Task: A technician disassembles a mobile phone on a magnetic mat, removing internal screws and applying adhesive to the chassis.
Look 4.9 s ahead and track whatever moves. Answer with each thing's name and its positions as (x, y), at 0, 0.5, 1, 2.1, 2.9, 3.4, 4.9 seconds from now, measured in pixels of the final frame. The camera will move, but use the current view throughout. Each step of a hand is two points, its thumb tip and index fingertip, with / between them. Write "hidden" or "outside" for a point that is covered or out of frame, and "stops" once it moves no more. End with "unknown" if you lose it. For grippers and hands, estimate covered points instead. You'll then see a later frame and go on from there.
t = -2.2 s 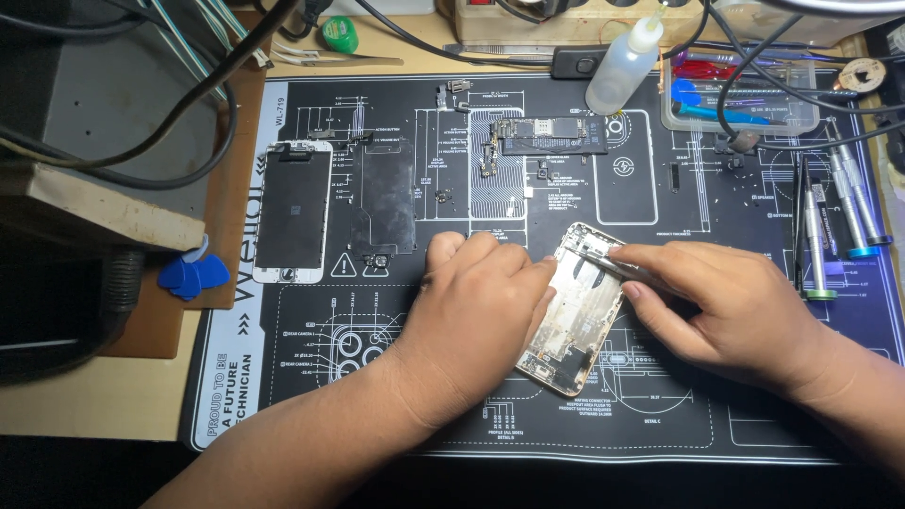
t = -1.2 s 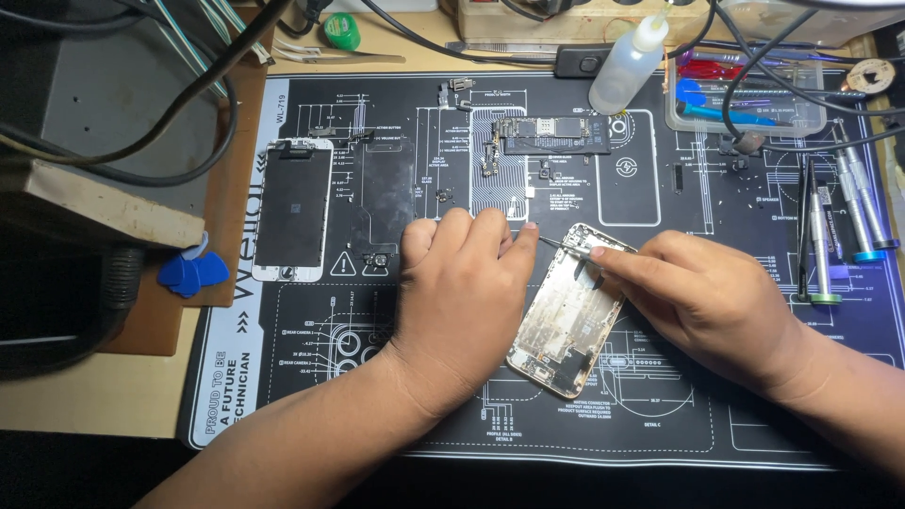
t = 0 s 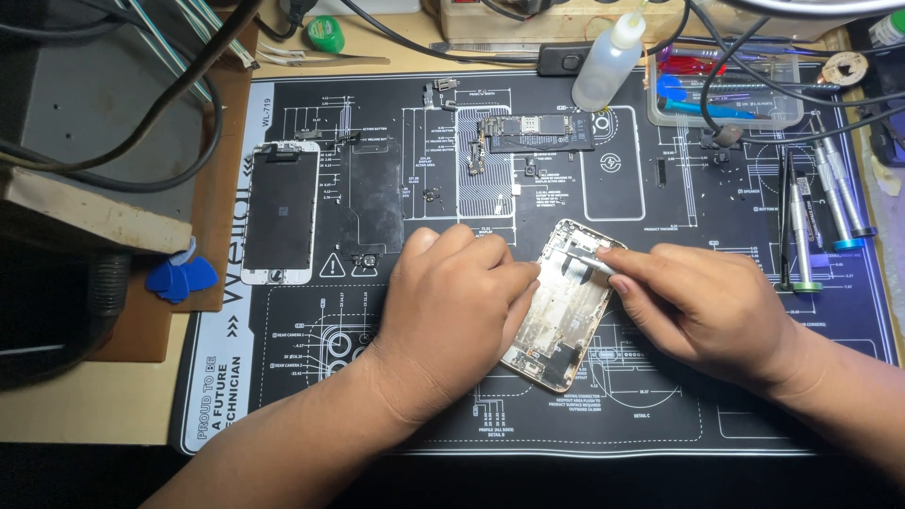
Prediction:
silver precision screwdriver: (605, 269) (602, 288) (600, 292) (599, 291) (600, 290) (600, 291) (602, 297)
right hand: (620, 284)/(604, 255) (612, 301)/(599, 271) (611, 301)/(598, 273) (611, 302)/(594, 272) (613, 302)/(596, 272) (612, 302)/(597, 271) (599, 313)/(591, 279)

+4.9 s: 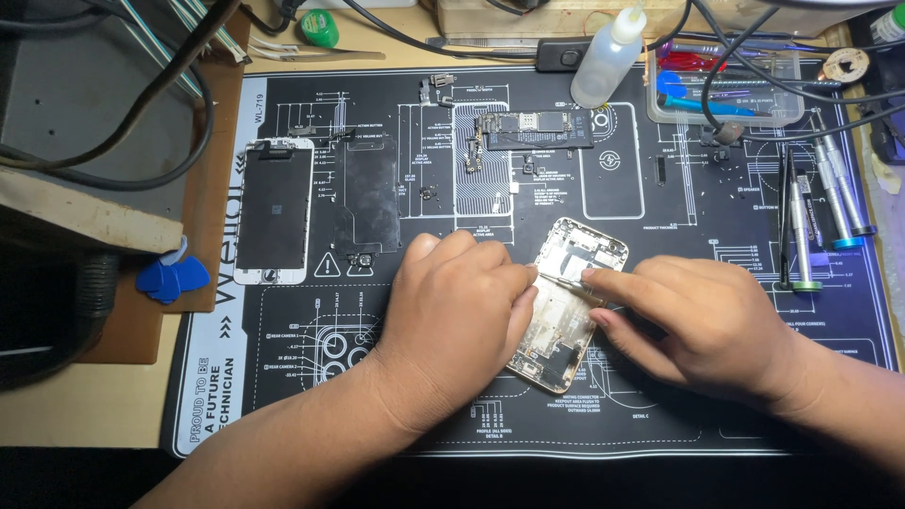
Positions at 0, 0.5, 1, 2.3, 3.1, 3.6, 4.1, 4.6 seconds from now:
silver precision screwdriver: (601, 297) (593, 294) (605, 293) (596, 287) (601, 281) (600, 280) (615, 274) (666, 256)
left hand: (534, 288)/(512, 303) (534, 289)/(515, 293) (534, 288)/(513, 295) (534, 274)/(516, 284) (492, 229)/(488, 252) (493, 233)/(497, 247) (500, 234)/(501, 233) (536, 281)/(512, 296)
right hand: (598, 313)/(590, 278) (606, 308)/(589, 280) (605, 307)/(591, 269) (611, 308)/(592, 272) (617, 302)/(598, 266) (617, 298)/(598, 265) (621, 292)/(606, 260) (652, 259)/(640, 228)

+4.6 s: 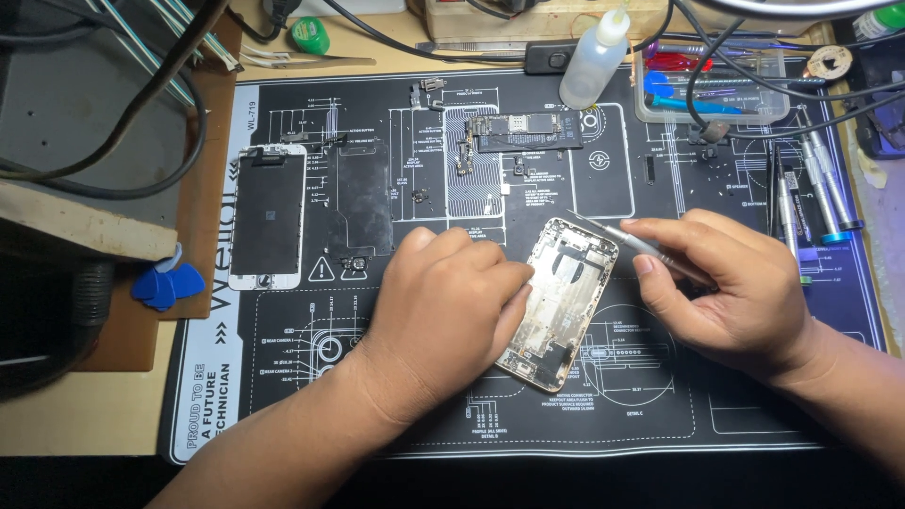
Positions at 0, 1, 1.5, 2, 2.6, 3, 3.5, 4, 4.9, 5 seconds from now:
open phone chassis: (554, 304) (533, 324) (533, 326) (533, 324) (542, 327) (547, 328) stops
silver precision screwdriver: (655, 254) (638, 274) (624, 281) (622, 283) (636, 307) (633, 303) (630, 292) stops
left hand: (528, 281)/(504, 297) (515, 292)/(519, 287) (508, 284)/(515, 285) (512, 292)/(499, 301) (516, 296)/(525, 306) (531, 300)/(544, 307) (542, 304)/(558, 308) stops
right hand: (641, 258)/(629, 227) (621, 285)/(608, 266) (594, 297)/(586, 261) (599, 296)/(585, 268) (637, 320)/(577, 280) (637, 322)/(579, 290) (627, 308)/(577, 294) (622, 310)/(582, 299) stops

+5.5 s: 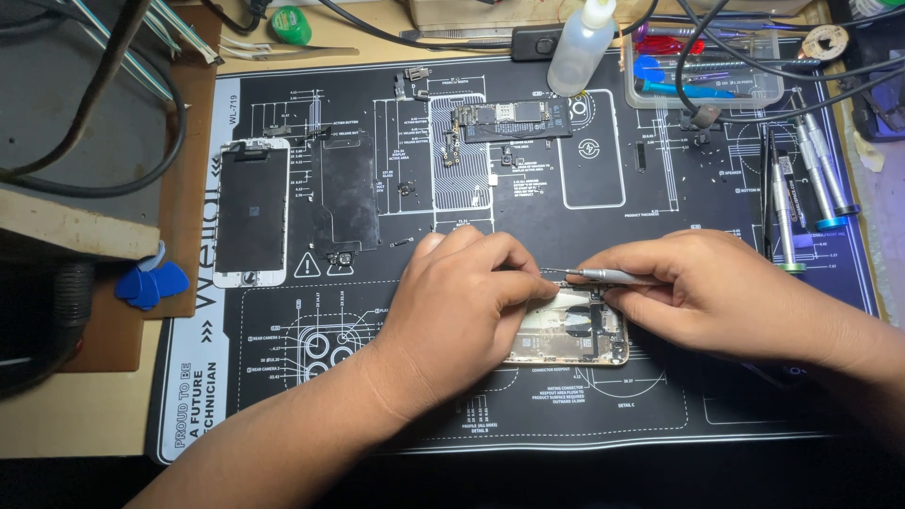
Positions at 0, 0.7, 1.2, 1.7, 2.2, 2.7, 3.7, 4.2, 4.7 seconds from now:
silver precision screwdriver: (625, 277) (623, 277) (626, 278) (624, 277) (625, 277) (655, 259) (716, 258) (798, 232) (799, 238)
left hand: (535, 294)/(554, 300) (540, 296)/(555, 300) (539, 292)/(555, 299) (537, 295)/(554, 299) (540, 296)/(554, 300) (534, 297)/(553, 300) (555, 334)/(537, 281) (557, 336)/(536, 284) (552, 331)/(532, 285)
right hand: (616, 300)/(576, 292) (614, 299)/(576, 291) (611, 299)/(571, 292) (611, 298)/(573, 292) (618, 301)/(577, 289) (625, 287)/(585, 266) (713, 264)/(704, 259) (785, 252)/(797, 260) (785, 260)/(807, 247)

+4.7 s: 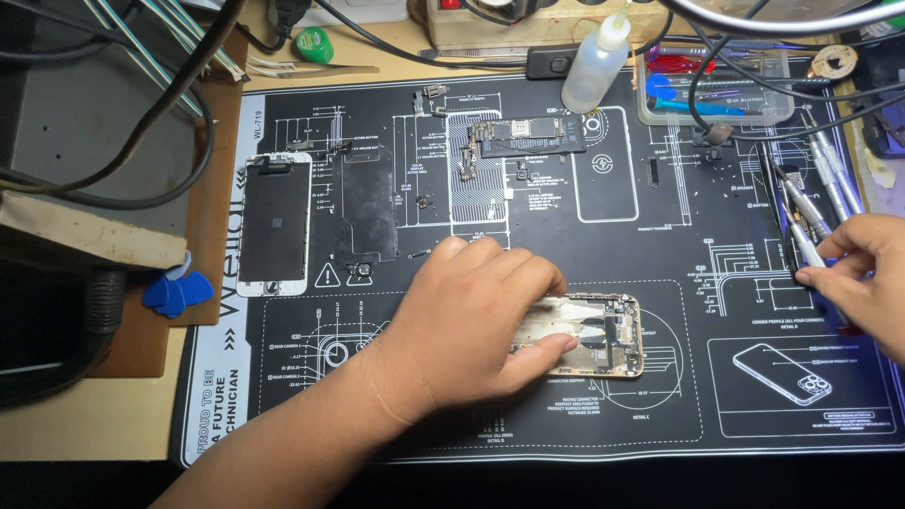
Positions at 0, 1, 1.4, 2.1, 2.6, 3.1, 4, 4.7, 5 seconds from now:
open phone chassis: (556, 335) (555, 338) (556, 337) (558, 339) (548, 338) (539, 326) (531, 308) stops
silver precision screwdriver: (809, 252) hidden hidden hidden (794, 238) stops
translucent squeeze bottle with needle tip: (595, 66) (595, 66) (596, 69) (730, 250) (722, 322) (721, 305) (683, 254) stops
left hand: (566, 342)/(547, 297) (567, 352)/(542, 305) (566, 353)/(538, 303) (551, 395)/(548, 299) (545, 389)/(530, 306) (539, 374)/(528, 292) (531, 360)/(519, 274) stops
right hand: (796, 273)/(818, 260) (590, 129)/(633, 22) (580, 87)/(632, 49) (739, 289)/(717, 191) (712, 344)/(699, 279) (706, 339)/(711, 278) (673, 280)/(662, 236) stops

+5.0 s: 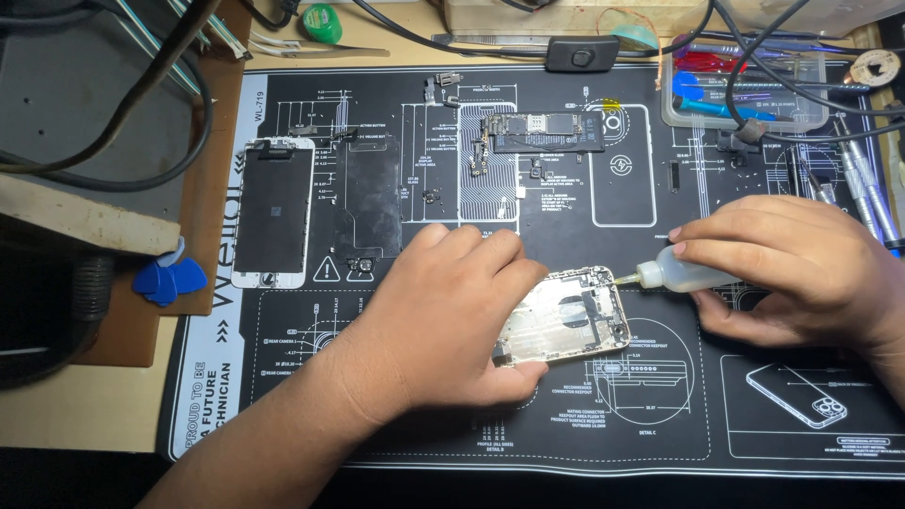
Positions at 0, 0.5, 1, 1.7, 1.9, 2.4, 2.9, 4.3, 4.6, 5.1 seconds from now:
open phone chassis: (543, 317) (544, 318) (540, 319) (541, 321) (543, 322) (542, 325) (545, 328) (573, 290) (565, 298) (555, 323)
translucent squeeze bottle with needle tip: (700, 269) (700, 270) (703, 265) (752, 250) (746, 216) (642, 81) (643, 73) stops
left hand: (540, 372)/(529, 280) (540, 370)/(531, 281) (535, 370)/(528, 280) (537, 370)/(522, 286) (537, 372)/(522, 288) (539, 375)/(524, 290) (538, 376)/(524, 292) (578, 356)/(526, 279) (576, 325)/(536, 264) (542, 259)/(560, 230)
right hand: (691, 292)/(680, 249) (693, 289)/(677, 253) (693, 290)/(683, 242) (736, 283)/(778, 196) (725, 253)/(752, 159) (632, 108)/(664, 65) (623, 108)/(667, 38) (611, 326)/(545, 241) (602, 314)/(551, 279) (588, 339)/(556, 321)

